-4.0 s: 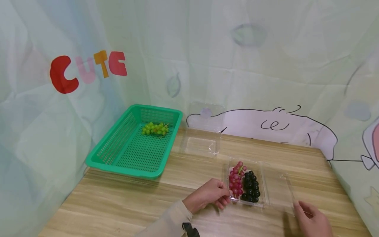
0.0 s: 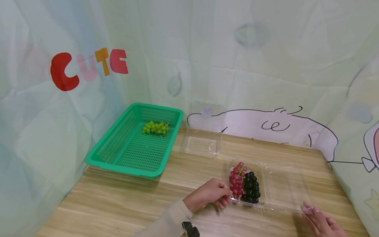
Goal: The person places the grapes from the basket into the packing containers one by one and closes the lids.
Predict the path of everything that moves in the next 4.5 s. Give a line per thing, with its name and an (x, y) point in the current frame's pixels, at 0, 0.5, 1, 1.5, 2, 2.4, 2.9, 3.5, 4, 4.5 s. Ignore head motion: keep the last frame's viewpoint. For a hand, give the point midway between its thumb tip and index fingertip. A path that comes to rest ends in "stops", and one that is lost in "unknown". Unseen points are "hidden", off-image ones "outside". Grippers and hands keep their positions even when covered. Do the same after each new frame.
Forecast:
right hand: (303, 202) (305, 202) (304, 201) (304, 198) (302, 197) (302, 197) (298, 196) (293, 195) (289, 193) (283, 191)

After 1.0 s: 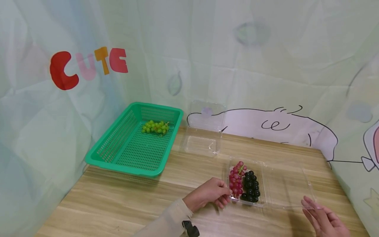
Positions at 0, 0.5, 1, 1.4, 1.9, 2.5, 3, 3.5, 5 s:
clear clamshell container of red and black grapes: (258, 184) (258, 184) (258, 184) (258, 184) (258, 183) (258, 183) (257, 182) (255, 182) (249, 180)
right hand: (304, 200) (303, 197) (302, 196) (301, 196) (298, 195) (293, 194) (289, 193) (282, 190) (257, 188)

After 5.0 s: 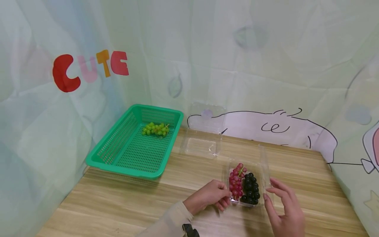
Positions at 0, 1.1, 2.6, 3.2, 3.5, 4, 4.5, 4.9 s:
right hand: (257, 190) (243, 191) (229, 197) (227, 199) (227, 198) (226, 194) (223, 195) (224, 190)

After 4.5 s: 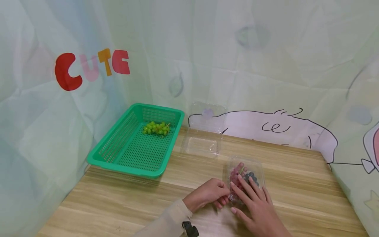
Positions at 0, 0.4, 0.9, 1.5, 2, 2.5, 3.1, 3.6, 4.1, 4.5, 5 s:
left hand: (223, 194) (221, 195) (222, 195) (223, 194) (222, 193) (223, 195) (223, 196) (225, 192) (224, 192) (225, 192) (220, 183)

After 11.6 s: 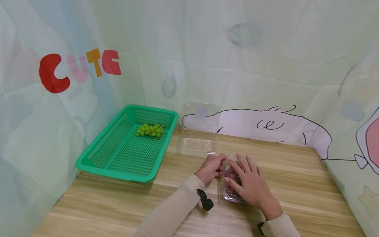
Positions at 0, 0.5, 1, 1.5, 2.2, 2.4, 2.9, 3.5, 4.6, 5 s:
left hand: (218, 159) (218, 159) (218, 159) (218, 160) (218, 160) (218, 160) (218, 160) (217, 160) (213, 166) (212, 169)

